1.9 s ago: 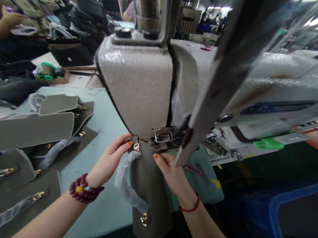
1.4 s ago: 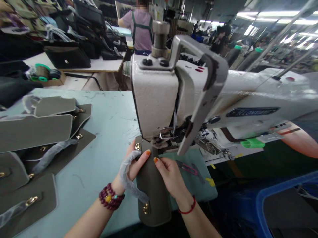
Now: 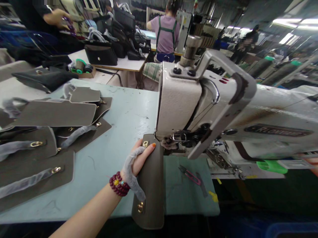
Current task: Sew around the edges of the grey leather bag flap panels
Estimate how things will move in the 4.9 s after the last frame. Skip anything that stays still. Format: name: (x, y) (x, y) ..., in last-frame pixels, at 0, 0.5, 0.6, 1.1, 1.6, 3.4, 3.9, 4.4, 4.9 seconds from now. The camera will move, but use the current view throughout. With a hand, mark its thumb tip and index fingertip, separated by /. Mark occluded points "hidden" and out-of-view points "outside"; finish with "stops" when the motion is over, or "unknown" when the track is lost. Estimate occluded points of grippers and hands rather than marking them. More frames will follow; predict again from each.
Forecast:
grey leather flap panel with wrapped handle: (150, 182) (135, 188) (134, 189) (135, 189) (128, 176) (132, 190) (131, 192) (116, 218) (118, 179)
left hand: (155, 143)/(154, 140) (142, 148)/(141, 144) (140, 150)/(139, 145) (145, 153)/(143, 144) (105, 181)/(114, 174) outside/(132, 227) outside/(135, 234) (89, 230)/(91, 212) (97, 193)/(109, 176)

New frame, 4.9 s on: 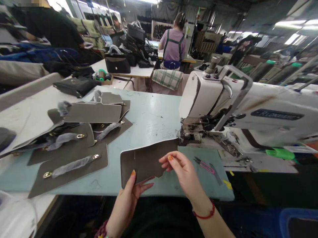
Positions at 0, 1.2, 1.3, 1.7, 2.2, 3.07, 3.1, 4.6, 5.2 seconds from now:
grey leather flap panel with wrapped handle: (148, 162) (154, 160) (156, 155) (160, 127) stops
grey leather flap panel with wrapped handle: (71, 168) (71, 168) (71, 168) (73, 165) (158, 179) (160, 165) (158, 165) (166, 127) (165, 128)
left hand: (137, 168)/(140, 160) (126, 179)/(143, 167) (120, 174)/(134, 159) (82, 164)/(77, 164) (153, 170)/(152, 161) (161, 179)/(168, 176) (160, 178)/(168, 176) (174, 135)/(170, 134) (180, 130)/(176, 126)
right hand: (168, 155)/(164, 158) (164, 159)/(159, 159) (160, 153)/(160, 156) (154, 153)/(153, 150) (168, 188)/(163, 173) (174, 226)/(170, 182) (173, 227)/(168, 184) (178, 144)/(176, 153) (180, 140)/(179, 150)

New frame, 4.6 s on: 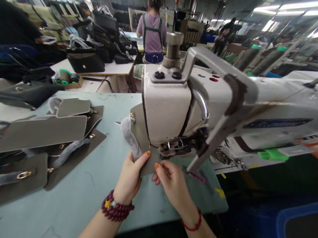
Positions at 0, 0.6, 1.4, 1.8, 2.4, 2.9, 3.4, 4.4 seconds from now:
grey leather flap panel with wrapped handle: (143, 139) (142, 141) (141, 141) (144, 147) (138, 141) (129, 141) (127, 161) (138, 167)
pink thread snips: (195, 175) (195, 175) (195, 175) (195, 175) (195, 175) (195, 175) (195, 175) (183, 181)
left hand: (150, 152)/(147, 148) (157, 144)/(153, 138) (158, 154)/(157, 159) (158, 152)/(155, 156) (157, 150)/(150, 158) (155, 153)/(156, 166) (162, 159)/(165, 162) unknown
right hand: (156, 164)/(154, 176) (160, 155)/(159, 170) (160, 158)/(157, 170) (160, 154)/(154, 167) (157, 153)/(150, 164) (159, 154)/(157, 168) (163, 153)/(166, 168) (181, 181)/(180, 176)

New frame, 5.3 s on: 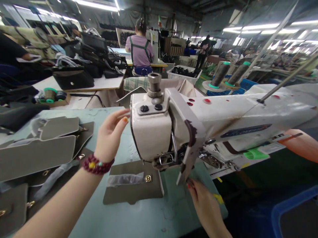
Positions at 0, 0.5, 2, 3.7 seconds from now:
grey leather flap panel with wrapped handle: (133, 182) (132, 182) (123, 185) (131, 178)
right hand: (190, 186)/(187, 182) (157, 182)/(152, 180) (164, 176)/(154, 183) (155, 165)/(152, 181)

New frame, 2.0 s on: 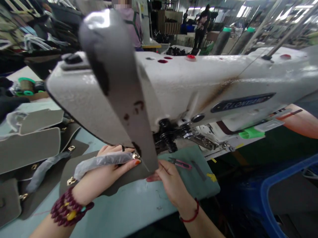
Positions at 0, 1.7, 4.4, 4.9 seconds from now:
grey leather flap panel with wrapped handle: (109, 172) (118, 165) (119, 188) (114, 195)
right hand: (154, 160)/(145, 168) (145, 150)/(144, 166) (143, 156)/(134, 156) (138, 156)/(139, 169)

